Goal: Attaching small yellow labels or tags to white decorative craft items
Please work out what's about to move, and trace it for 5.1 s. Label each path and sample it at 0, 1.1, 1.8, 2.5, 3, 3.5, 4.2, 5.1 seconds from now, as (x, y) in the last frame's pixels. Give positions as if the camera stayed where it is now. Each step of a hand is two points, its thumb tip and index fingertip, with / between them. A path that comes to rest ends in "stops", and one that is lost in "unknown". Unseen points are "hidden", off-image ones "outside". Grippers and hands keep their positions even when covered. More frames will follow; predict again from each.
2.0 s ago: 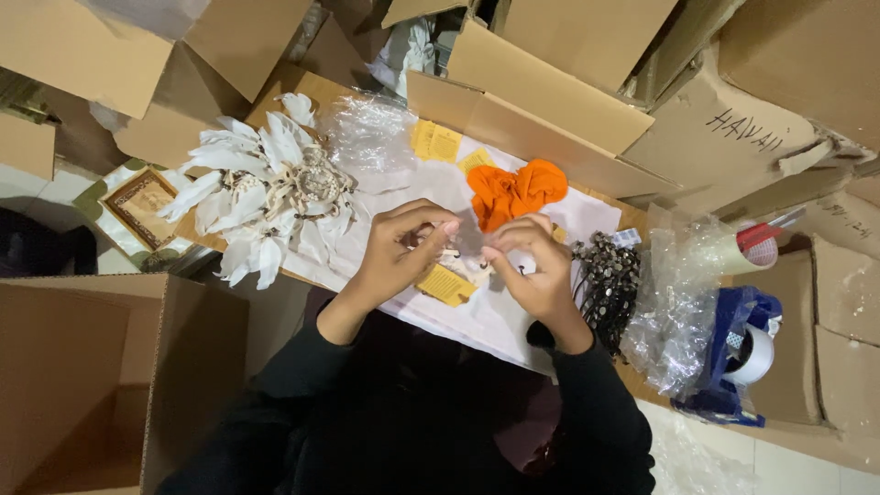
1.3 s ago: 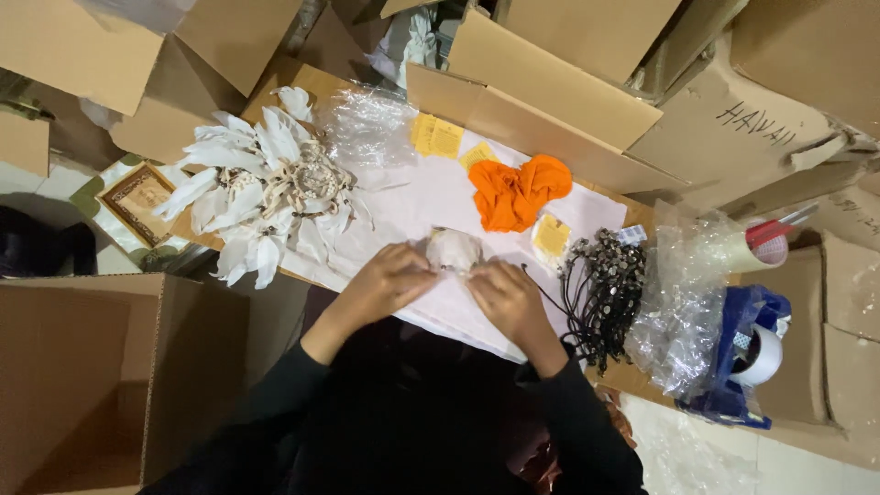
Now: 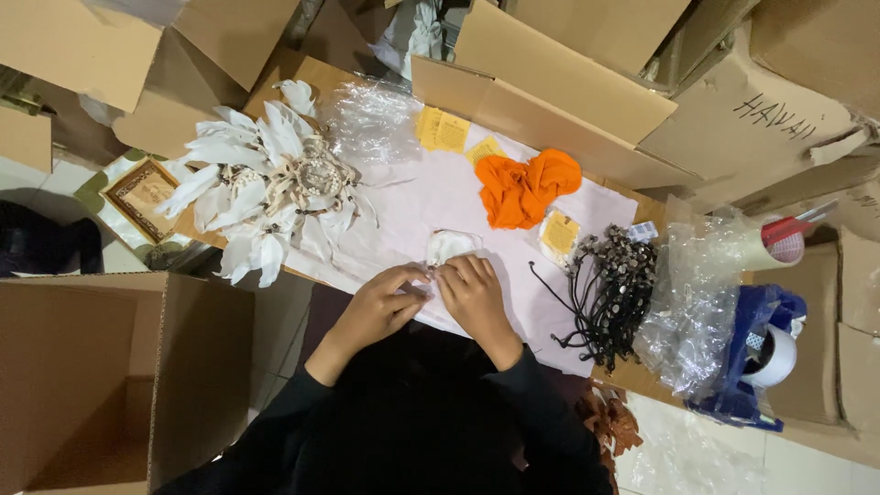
left hand: (423, 300)/(424, 304) (421, 298)/(422, 299) (425, 291)/(426, 290) (416, 272)/(419, 270) (414, 266)/(414, 267) (416, 259)/(406, 260) (448, 295)/(443, 255) (449, 284)/(451, 232)
right hand: (437, 274)/(439, 274) (463, 280)/(466, 283) (481, 291)/(462, 285) (462, 278)/(463, 284) (455, 266)/(459, 279) (453, 267)/(462, 284) (441, 292)/(444, 255) (447, 292)/(452, 241)

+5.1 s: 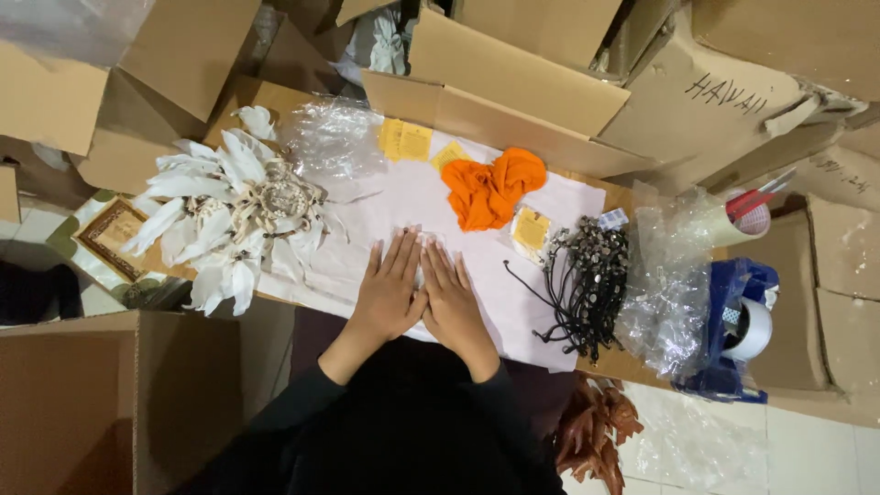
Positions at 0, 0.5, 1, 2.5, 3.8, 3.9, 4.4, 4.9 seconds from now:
clear packet with white dreamcatcher and yellow label: (419, 254) (419, 253) (430, 271) (533, 225) (537, 232) stops
small white feathered dreamcatcher: hidden hidden hidden hidden (250, 210) (248, 209) (374, 229) (468, 252)
left hand: (424, 292)/(420, 241) (421, 294)/(421, 241) (428, 295)/(434, 261) (433, 261)/(440, 246) (246, 215)/(238, 200) (238, 216)/(235, 203) (354, 228)/(355, 215) (462, 264)/(457, 235)
right hand: (423, 300)/(422, 250) (423, 296)/(423, 252) (445, 282)/(438, 273) (521, 250)/(528, 227) (403, 301)/(411, 271) (403, 300)/(411, 269) (431, 287)/(433, 258) (480, 241)/(477, 227)

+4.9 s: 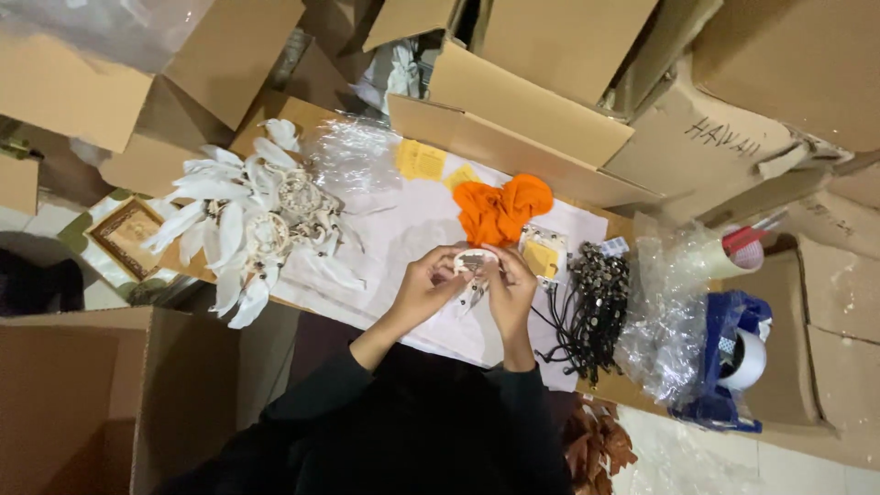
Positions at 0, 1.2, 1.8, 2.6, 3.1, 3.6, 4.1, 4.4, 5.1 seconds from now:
small white feathered dreamcatcher: (476, 268) (472, 267) (495, 263) (489, 262) (481, 262) (492, 266) (486, 266) (459, 270) (470, 274)
left hand: (470, 279)/(466, 251) (466, 278)/(452, 253) (453, 270)/(459, 286) (457, 273)/(466, 274) (468, 291)/(460, 271) (467, 287)/(472, 294) (455, 286)/(445, 244) (447, 272)/(451, 258) (459, 281)/(465, 267)
right hand: (488, 259)/(486, 245) (487, 269)/(491, 264) (514, 265)/(514, 263) (507, 263)/(509, 261) (493, 264)/(499, 260) (506, 268)/(510, 268) (502, 269)/(509, 260) (471, 274)/(484, 250) (495, 260)/(499, 248)

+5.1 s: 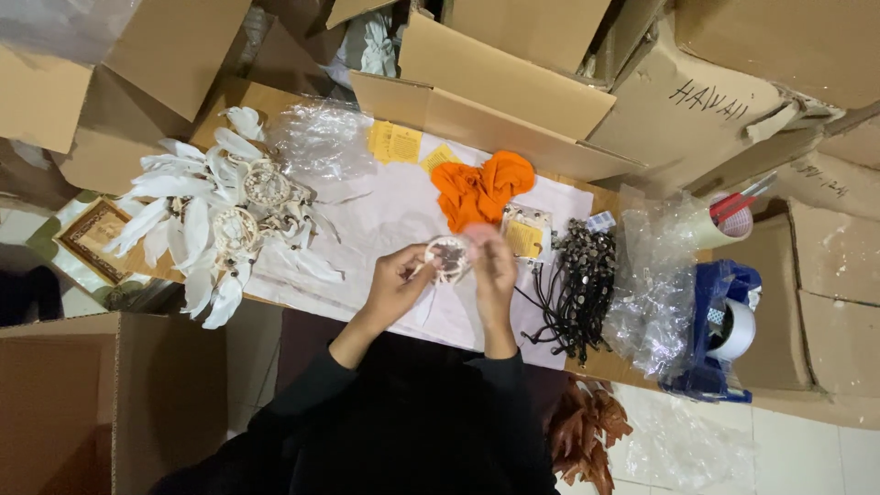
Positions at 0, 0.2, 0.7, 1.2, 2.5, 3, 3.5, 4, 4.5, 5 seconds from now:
small white feathered dreamcatcher: (447, 258) (449, 259) (453, 257) (442, 260) (446, 260) (446, 255) (451, 254) (463, 236) (425, 231) (449, 233)
left hand: (435, 266)/(441, 251) (440, 268)/(440, 244) (440, 271)/(436, 251) (434, 257)/(434, 234) (430, 246)/(433, 239) (437, 234)/(444, 240) (433, 235)/(442, 240) (431, 240)/(436, 226) (420, 227)/(421, 226) (439, 222)/(451, 228)
right hand: (470, 242)/(475, 230) (455, 253)/(459, 246) (470, 247)/(464, 245) (445, 256)/(447, 254) (446, 257)/(446, 252) (462, 248)/(455, 258) (474, 244)/(461, 254) (467, 240)/(460, 263) (453, 254)/(454, 230) (450, 264)/(453, 236)

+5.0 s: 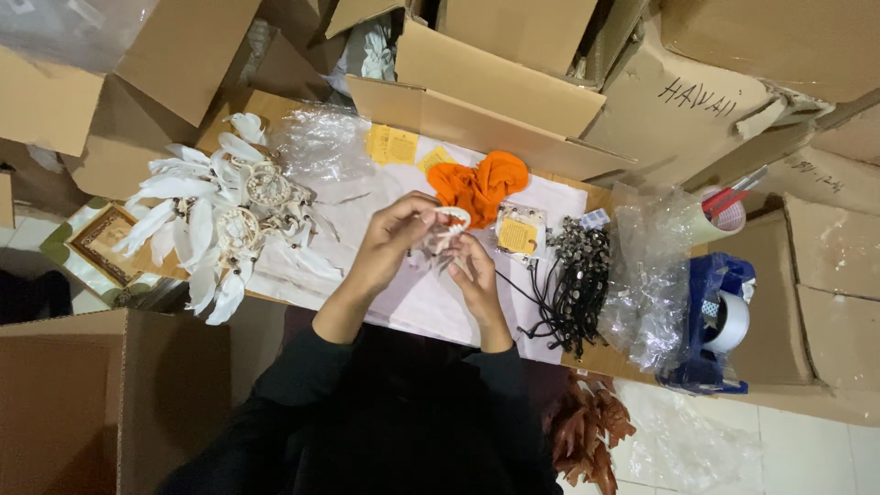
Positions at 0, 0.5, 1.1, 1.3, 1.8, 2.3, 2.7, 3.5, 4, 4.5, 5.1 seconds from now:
small white feathered dreamcatcher: (444, 230) (463, 239) (485, 234) (485, 233) (490, 229) (489, 230) (493, 232) (494, 231) (472, 233) (449, 235) (450, 256)
left hand: (432, 217)/(444, 222) (452, 244)/(456, 241) (468, 272)/(469, 246) (463, 274)/(477, 265) (442, 244)/(465, 268) (436, 247)/(451, 240) (416, 237)/(450, 256) (400, 258)/(415, 229) (413, 250)/(419, 218) (443, 237)/(458, 229) (452, 239)/(448, 258)
right hand: (446, 261)/(450, 234) (476, 245)/(467, 240) (489, 242)/(485, 238) (487, 243)/(485, 242) (495, 236)/(488, 234) (497, 242)/(491, 239) (502, 237)/(496, 234) (506, 235)/(501, 229) (477, 243)/(474, 242) (444, 250)/(448, 249) (460, 245)/(462, 238)

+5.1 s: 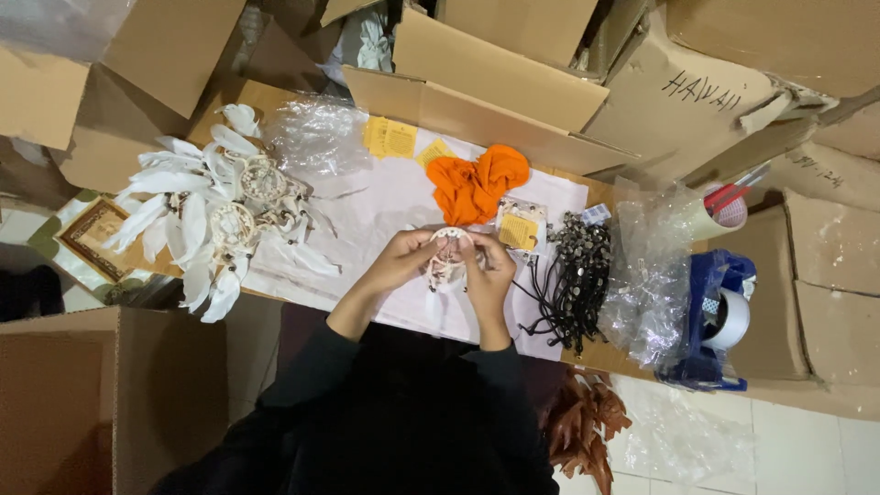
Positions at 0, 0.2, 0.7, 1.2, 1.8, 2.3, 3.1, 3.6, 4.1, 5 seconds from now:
small white feathered dreamcatcher: (448, 253) (445, 253) (442, 255) (440, 248) (439, 247) (443, 241) (436, 249) (441, 255) (422, 254) (418, 248)
left hand: (451, 235)/(447, 255) (443, 233)/(445, 250) (441, 229)/(441, 256) (429, 225)/(446, 228) (425, 228)/(440, 220) (428, 239)/(435, 221) (437, 247)/(434, 239) (433, 251)/(433, 248) (426, 249)/(425, 240) (416, 235)/(417, 221)
right hand: (458, 242)/(461, 234) (467, 236)/(458, 237) (466, 234)/(454, 250) (462, 241)/(461, 230) (456, 248)/(465, 231) (463, 249)/(469, 235) (444, 250)/(445, 244) (458, 243)/(450, 241) (437, 249)/(431, 249) (438, 244)/(434, 243)

